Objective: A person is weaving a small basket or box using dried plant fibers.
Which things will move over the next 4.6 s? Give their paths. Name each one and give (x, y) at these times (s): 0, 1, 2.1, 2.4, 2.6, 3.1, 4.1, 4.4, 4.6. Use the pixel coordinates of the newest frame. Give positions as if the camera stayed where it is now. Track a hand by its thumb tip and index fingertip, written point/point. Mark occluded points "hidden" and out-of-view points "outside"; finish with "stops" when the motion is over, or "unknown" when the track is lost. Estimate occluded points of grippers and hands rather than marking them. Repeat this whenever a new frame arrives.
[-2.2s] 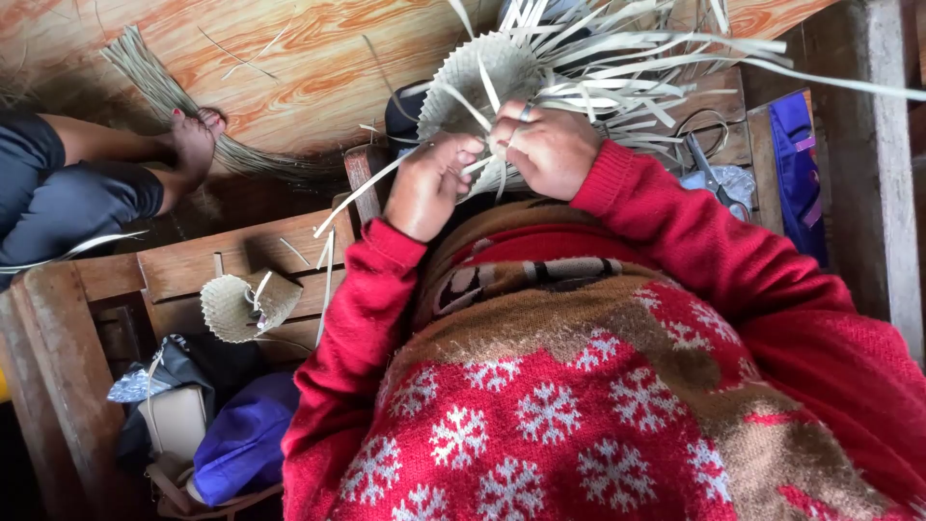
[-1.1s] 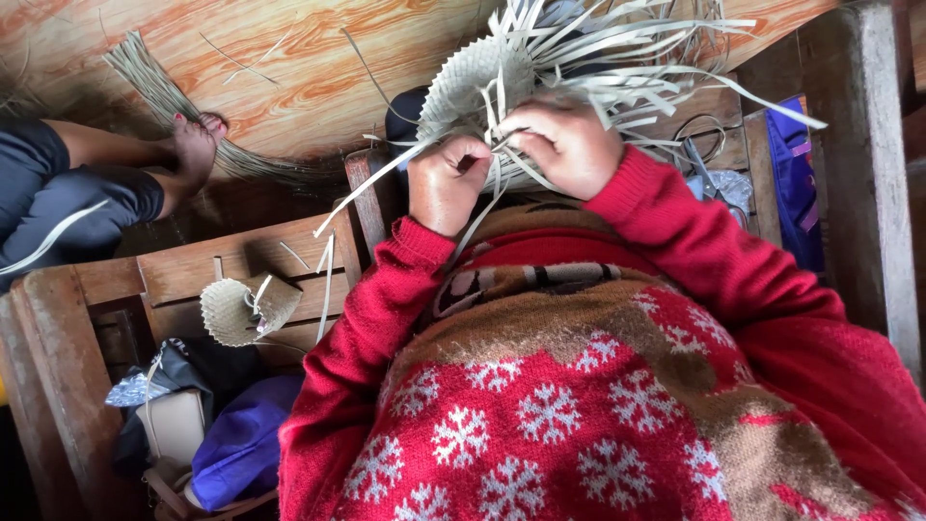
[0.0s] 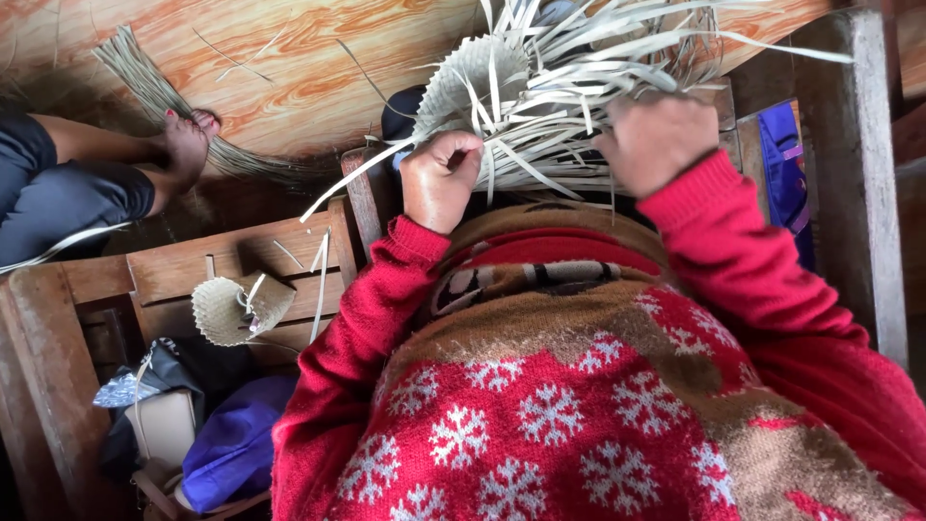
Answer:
left hand: (476, 147)/(484, 146) (488, 160)/(493, 154) (497, 153)/(502, 146) (479, 142)/(486, 139) (483, 148)/(487, 148) (489, 150)/(491, 157) (498, 161)/(503, 158) (497, 153)/(502, 151) (496, 152)/(505, 144)
right hand: (601, 147)/(622, 135) (500, 150)/(511, 153) (499, 186)/(494, 185) (506, 169)/(500, 178) (495, 177)/(494, 182) (509, 154)/(499, 148) (526, 186)/(524, 183) (521, 158)/(531, 155) (507, 167)/(507, 163)

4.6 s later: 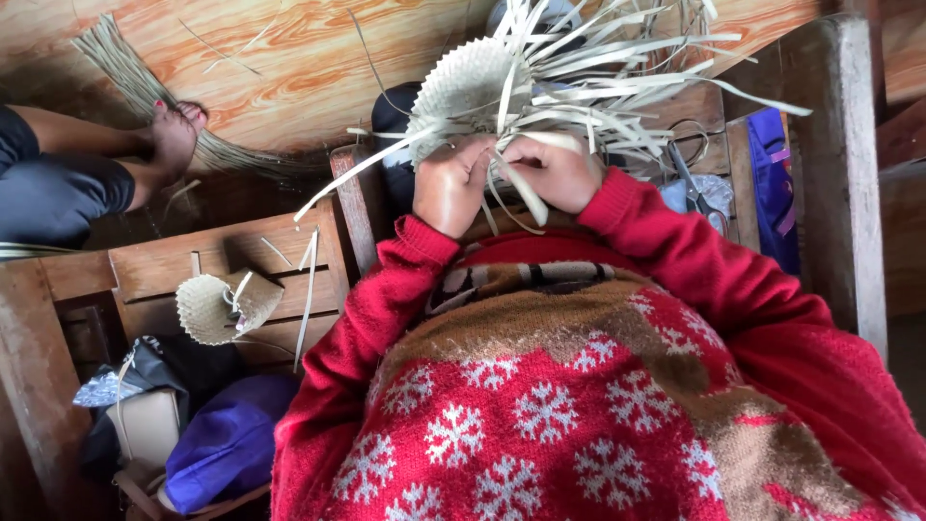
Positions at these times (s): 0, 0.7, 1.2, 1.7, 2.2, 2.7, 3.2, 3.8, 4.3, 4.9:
left hand: (487, 153)/(496, 144) (489, 152)/(496, 149) (501, 154)/(501, 141) (492, 159)/(497, 151) (493, 140)/(484, 132) (488, 140)/(484, 138) (480, 165)/(482, 166) (473, 160)/(483, 163) (475, 156)/(482, 152) (470, 158)/(480, 144)
right hand: (499, 168)/(499, 164) (512, 156)/(505, 137) (513, 138)/(516, 138) (515, 182)/(517, 181) (513, 177)/(500, 167) (455, 182)/(463, 181) (442, 246)/(416, 242) (524, 145)/(524, 142) (712, 216)/(633, 257) (538, 150)/(519, 158)

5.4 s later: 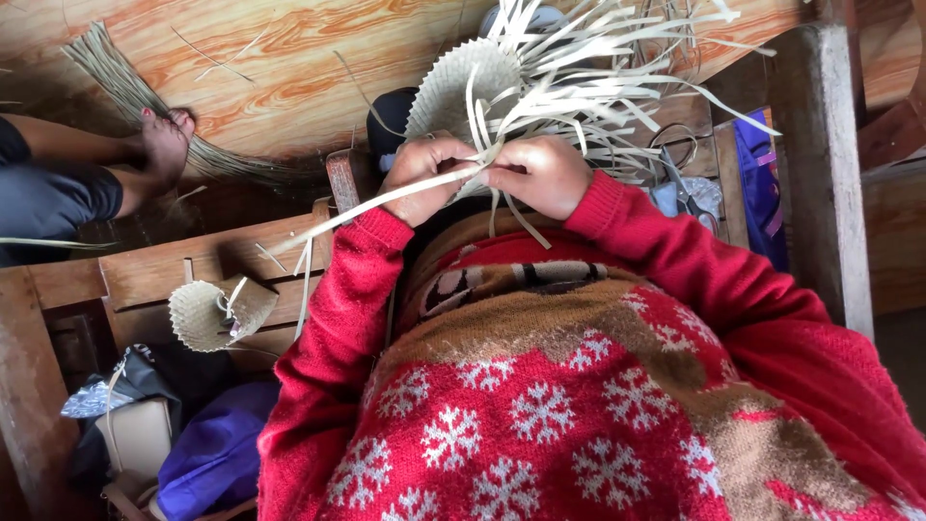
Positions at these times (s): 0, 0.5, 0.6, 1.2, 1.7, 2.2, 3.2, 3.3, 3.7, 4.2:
left hand: (473, 168)/(481, 158) (484, 160)/(481, 160) (473, 167)/(490, 135) (472, 180)/(519, 149) (469, 156)/(473, 130) (472, 156)/(480, 146) (486, 168)/(477, 182) stops
right hand: (483, 171)/(502, 181) (510, 138)/(507, 130) (519, 119)/(533, 132) (492, 110)/(495, 113) (552, 100)/(519, 107) (522, 145)/(507, 151) (500, 162)/(491, 159) (511, 160)/(509, 156) (529, 133)/(550, 146) (490, 140)/(492, 145)

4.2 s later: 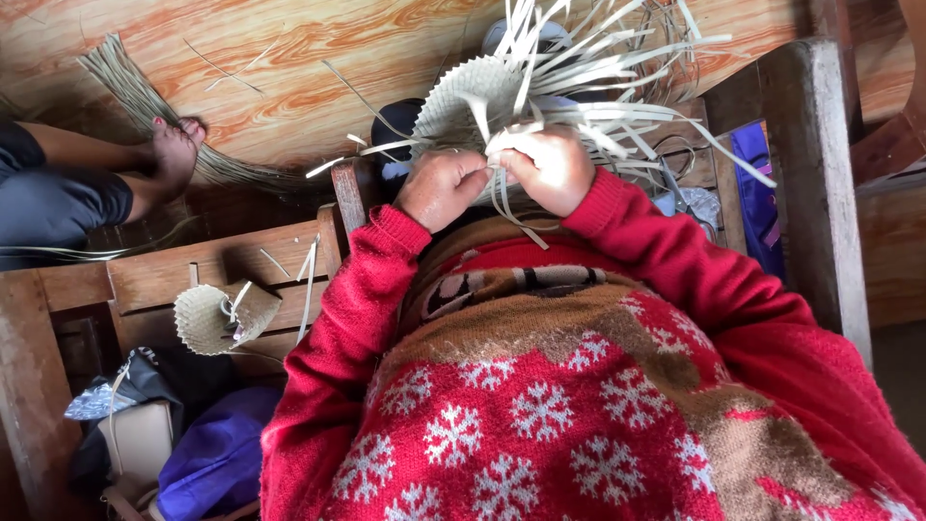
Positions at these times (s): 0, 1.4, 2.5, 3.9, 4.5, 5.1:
left hand: (485, 171)/(476, 186) (467, 170)/(480, 173) (486, 172)/(484, 171) (477, 150)/(480, 138) (480, 152)/(482, 140) (487, 158)/(492, 148)
right hand: (491, 146)/(493, 151) (478, 154)/(485, 153) (490, 146)/(491, 151) (598, 155)/(619, 162) (519, 137)/(505, 137) (503, 146)/(512, 153)

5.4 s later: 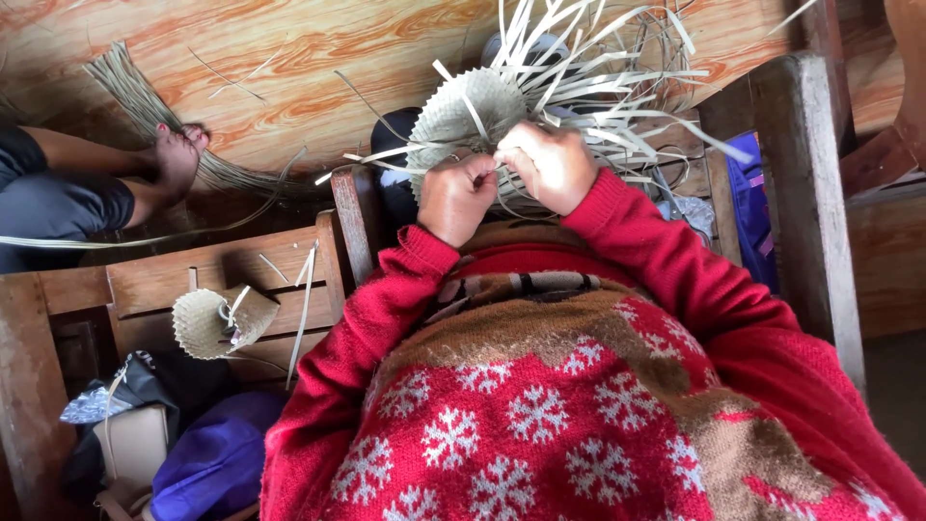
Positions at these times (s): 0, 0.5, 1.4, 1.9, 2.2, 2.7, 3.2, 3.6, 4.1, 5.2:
partly woven straw basket with long loose strips: (479, 120) (477, 121) (484, 114) (479, 113) (479, 112) (461, 119) (443, 117) stops
left hand: (490, 176)/(494, 171) (488, 170)/(492, 162) (490, 169)/(494, 170) (490, 163)/(490, 162) (484, 162)/(488, 157) (474, 165)/(478, 157) (455, 163)/(463, 159) (469, 163)/(466, 161) stops
right hand: (500, 149)/(507, 157) (499, 194)/(516, 195) (517, 157)/(510, 149) (513, 149)/(492, 150) (481, 158)/(489, 160) (489, 189)/(492, 187) (469, 186)/(470, 191) (503, 152)/(496, 144) (472, 152)/(480, 140) (469, 163)/(454, 147)

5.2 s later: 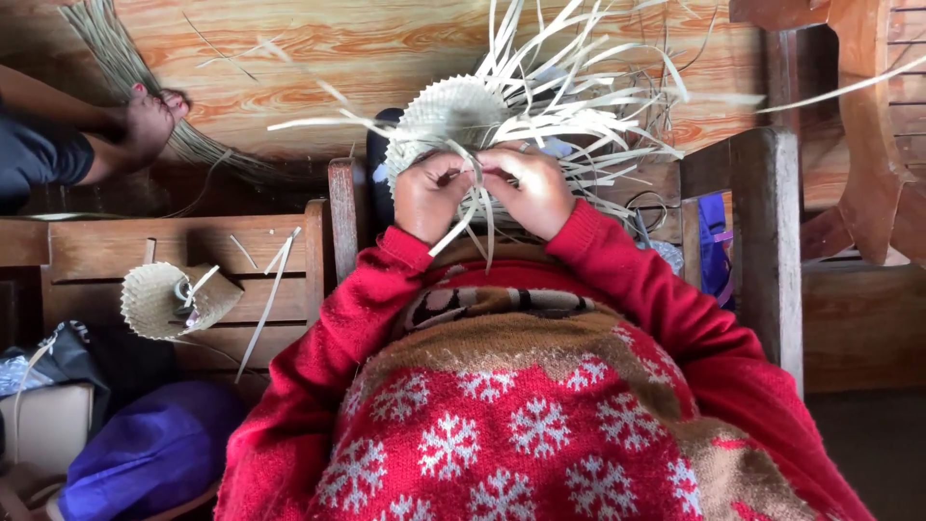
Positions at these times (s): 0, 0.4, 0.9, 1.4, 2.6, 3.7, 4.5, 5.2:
left hand: (478, 175)/(476, 168) (484, 168)/(471, 176) (448, 181)/(458, 191) (455, 189)/(466, 194) (477, 210)/(467, 202) (475, 188)/(452, 207) (474, 175)/(472, 177) (478, 184)/(476, 177)
right hand: (479, 174)/(467, 157) (424, 275)/(417, 275) (440, 253)/(429, 253) (460, 214)/(473, 233) (484, 171)/(475, 172) (517, 151)/(535, 157) (481, 166)/(480, 157) (484, 155)/(476, 153)

